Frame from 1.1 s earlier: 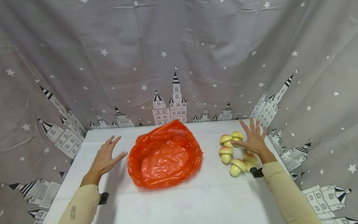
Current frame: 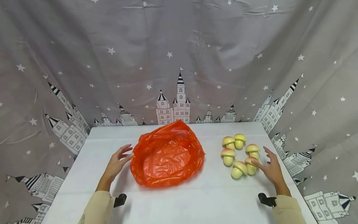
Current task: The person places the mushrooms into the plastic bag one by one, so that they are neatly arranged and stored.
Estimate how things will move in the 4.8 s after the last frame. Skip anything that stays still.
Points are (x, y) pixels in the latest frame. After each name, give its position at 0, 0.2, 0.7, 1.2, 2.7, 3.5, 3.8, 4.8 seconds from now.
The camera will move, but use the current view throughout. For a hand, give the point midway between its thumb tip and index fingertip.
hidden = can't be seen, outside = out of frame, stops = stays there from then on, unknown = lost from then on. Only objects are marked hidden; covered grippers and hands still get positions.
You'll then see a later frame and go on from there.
yellow toy mushroom: (252, 166) (252, 166) (252, 166) (252, 166) (254, 160) (243, 149) (232, 146) (208, 137)
right hand: (251, 153) (251, 156) (247, 160) (247, 161) (249, 156) (238, 145) (227, 142) (202, 133)

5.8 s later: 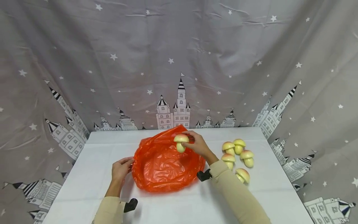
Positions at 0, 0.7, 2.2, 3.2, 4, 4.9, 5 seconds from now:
yellow toy mushroom: (181, 142) (164, 148) (157, 153) stops
right hand: (175, 138) (158, 143) (152, 148) (160, 147) (185, 143) (221, 140) (224, 140)

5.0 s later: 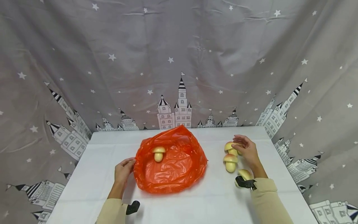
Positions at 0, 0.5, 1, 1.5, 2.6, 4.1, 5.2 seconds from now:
yellow toy mushroom: (250, 159) (250, 159) (250, 159) (250, 159) (252, 160) (243, 153) (220, 149)
right hand: (226, 140) (236, 142) (240, 148) (241, 152) (243, 155) (235, 146) (212, 144)

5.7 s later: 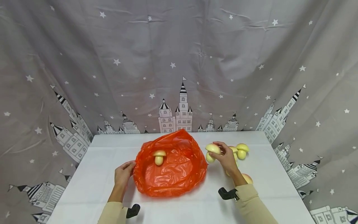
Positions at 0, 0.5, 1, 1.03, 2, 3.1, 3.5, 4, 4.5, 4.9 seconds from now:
yellow toy mushroom: (212, 152) (204, 152) (194, 152) (194, 152) (179, 152) (175, 154) stops
right hand: (204, 147) (196, 147) (187, 148) (186, 148) (171, 147) (167, 150) stops

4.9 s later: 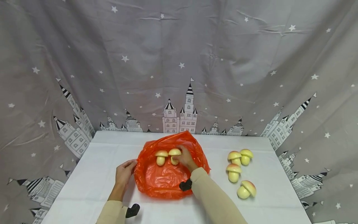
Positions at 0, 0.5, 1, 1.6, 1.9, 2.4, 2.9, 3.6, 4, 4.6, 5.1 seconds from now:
yellow toy mushroom: (233, 172) (233, 172) (233, 172) (233, 172) (233, 172) (233, 172) (233, 172) (232, 172) (231, 172) (228, 169) (225, 163)
right hand: (168, 151) (168, 148) (173, 150) (192, 149) (204, 150) (220, 153) (224, 159) (222, 165) (221, 166) (220, 162) (216, 156)

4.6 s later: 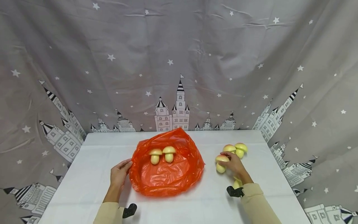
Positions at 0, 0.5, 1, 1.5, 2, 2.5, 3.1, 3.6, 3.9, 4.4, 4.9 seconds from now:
yellow toy mushroom: (222, 163) (218, 158) (212, 154) (205, 152) (200, 151) (187, 151) (177, 151) (173, 151) (176, 150) (180, 148) (182, 149)
right hand: (213, 157) (209, 152) (203, 149) (197, 147) (191, 145) (180, 146) (169, 145) (166, 145) (169, 145) (173, 144) (175, 145)

